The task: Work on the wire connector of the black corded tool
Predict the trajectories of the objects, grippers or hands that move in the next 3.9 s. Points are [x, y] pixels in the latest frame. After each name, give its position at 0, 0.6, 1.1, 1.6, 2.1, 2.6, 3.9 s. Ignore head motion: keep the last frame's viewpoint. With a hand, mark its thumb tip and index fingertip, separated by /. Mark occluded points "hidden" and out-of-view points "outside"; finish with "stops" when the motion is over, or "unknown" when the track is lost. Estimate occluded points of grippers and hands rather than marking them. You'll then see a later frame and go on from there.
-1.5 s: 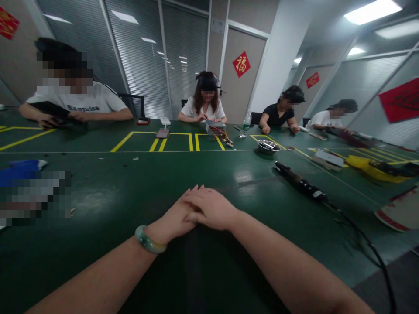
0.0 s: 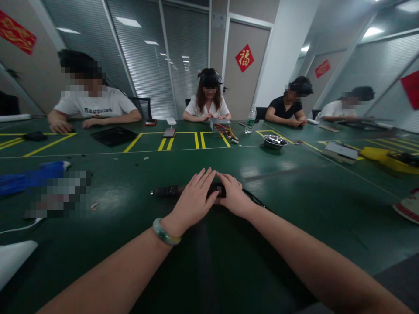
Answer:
black corded electric screwdriver: [193, 191] [200, 191] [211, 192] [214, 189] [207, 188] [202, 188] [196, 189]
left hand: [217, 192]/[218, 172] [218, 200]/[224, 183] [232, 191]/[231, 184] [232, 189]/[231, 186] [232, 188]/[231, 185] [232, 187]/[230, 186] [229, 187]/[230, 179]
right hand: [217, 196]/[217, 175] [241, 191]/[241, 191] [239, 184]/[236, 183] [240, 182]/[238, 180] [238, 186]/[237, 186] stops

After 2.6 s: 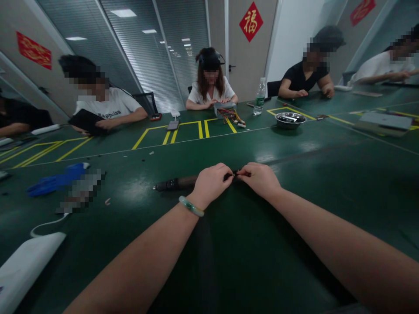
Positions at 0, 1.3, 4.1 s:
black corded electric screwdriver: [195, 181] [194, 181] [341, 154]
left hand: [233, 177]/[232, 176] [230, 177]/[231, 169] [227, 183]/[226, 167]
right hand: [240, 176]/[240, 175] [238, 174]/[238, 175] [195, 184]/[188, 184]

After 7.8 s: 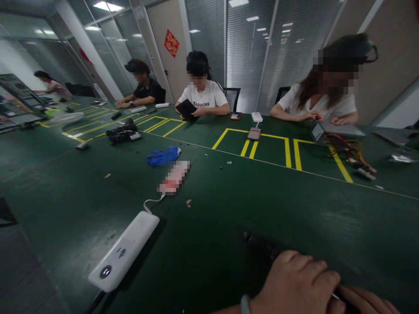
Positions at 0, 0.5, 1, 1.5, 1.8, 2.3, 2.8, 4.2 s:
black corded electric screwdriver: [295, 268] [300, 271] [305, 278] [303, 281] [287, 286] [278, 275] [281, 280] [275, 270]
left hand: [354, 313]/[344, 278] outside/[351, 285] outside/[376, 304] outside outside/[340, 308] outside outside outside

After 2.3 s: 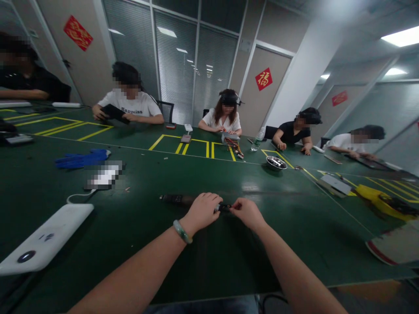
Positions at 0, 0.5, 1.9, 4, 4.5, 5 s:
black corded electric screwdriver: [194, 202] [195, 202] [194, 203] hidden [274, 187] [274, 187]

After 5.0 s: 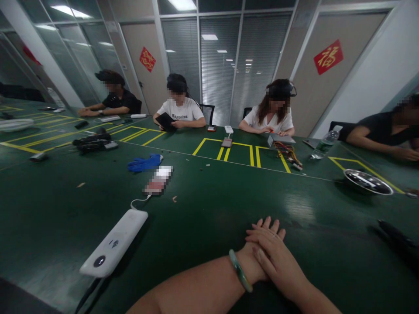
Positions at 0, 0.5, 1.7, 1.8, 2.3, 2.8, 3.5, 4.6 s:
black corded electric screwdriver: [405, 245] outside [262, 234] [257, 232] [259, 234] [259, 234] [257, 234] [250, 231]
left hand: [283, 255]/[294, 233] [294, 256]/[291, 231] [280, 239]/[293, 224] [274, 234]/[285, 220] [288, 249]/[295, 235] [282, 248]/[286, 239] [285, 243]/[287, 242] [284, 244]/[284, 242]
right hand: [255, 250]/[247, 240] [417, 277]/outside [276, 238]/[272, 222] [272, 235]/[269, 216] [324, 285]/[324, 279] [317, 240]/[312, 235] [298, 246]/[298, 245] [295, 245]/[291, 244]

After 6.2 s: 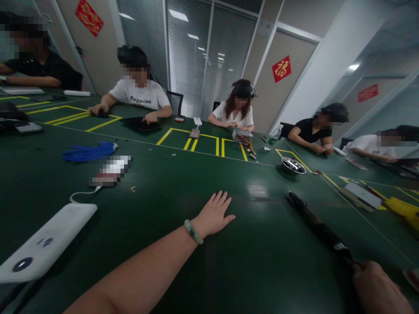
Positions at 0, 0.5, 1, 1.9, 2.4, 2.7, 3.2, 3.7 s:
black corded electric screwdriver: hidden [309, 218] [309, 218] [313, 218] [284, 206] [221, 200] [213, 202] [220, 204]
left hand: [236, 216]/[233, 199] [235, 216]/[232, 199] [232, 220]/[230, 198] [235, 216]/[233, 199] [236, 210]/[235, 194] [233, 199]/[235, 184] [237, 211]/[241, 198] [232, 217]/[238, 209]

